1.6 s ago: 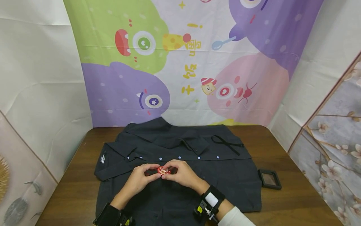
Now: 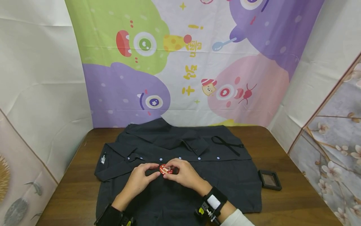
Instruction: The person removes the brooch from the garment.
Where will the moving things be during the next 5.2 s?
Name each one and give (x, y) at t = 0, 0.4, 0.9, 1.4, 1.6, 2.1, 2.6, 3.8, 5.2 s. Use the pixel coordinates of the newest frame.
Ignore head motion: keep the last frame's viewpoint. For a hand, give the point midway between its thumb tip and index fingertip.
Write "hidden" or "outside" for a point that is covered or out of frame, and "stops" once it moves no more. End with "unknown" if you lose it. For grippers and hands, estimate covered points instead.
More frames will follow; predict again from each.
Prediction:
round red patterned brooch: (166, 169) (168, 168) (169, 168) (171, 165) (173, 165) (176, 163) (179, 161) (186, 159) (197, 160)
right hand: (163, 169) (165, 168) (165, 167) (168, 165) (169, 165) (173, 162) (176, 160) (182, 158) (193, 159)

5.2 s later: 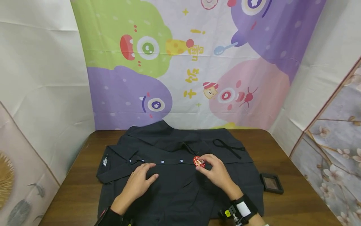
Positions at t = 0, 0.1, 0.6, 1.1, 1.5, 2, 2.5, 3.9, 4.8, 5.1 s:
round red patterned brooch: (199, 162) (199, 163) (204, 162) (208, 160) (212, 160) (217, 158) (223, 157) (240, 155) (253, 160) (257, 161)
right hand: (194, 162) (195, 162) (200, 161) (203, 160) (207, 159) (211, 157) (217, 156) (234, 154) (247, 157) (250, 159)

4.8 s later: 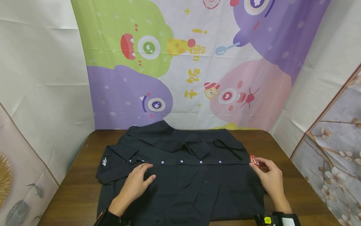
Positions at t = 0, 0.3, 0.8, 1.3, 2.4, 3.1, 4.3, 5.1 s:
round red patterned brooch: (254, 161) (258, 162) (265, 162) (271, 166) (274, 176) (274, 181) (272, 184) (271, 184)
right hand: (248, 159) (251, 160) (258, 160) (263, 163) (266, 173) (266, 177) (264, 179) (263, 180)

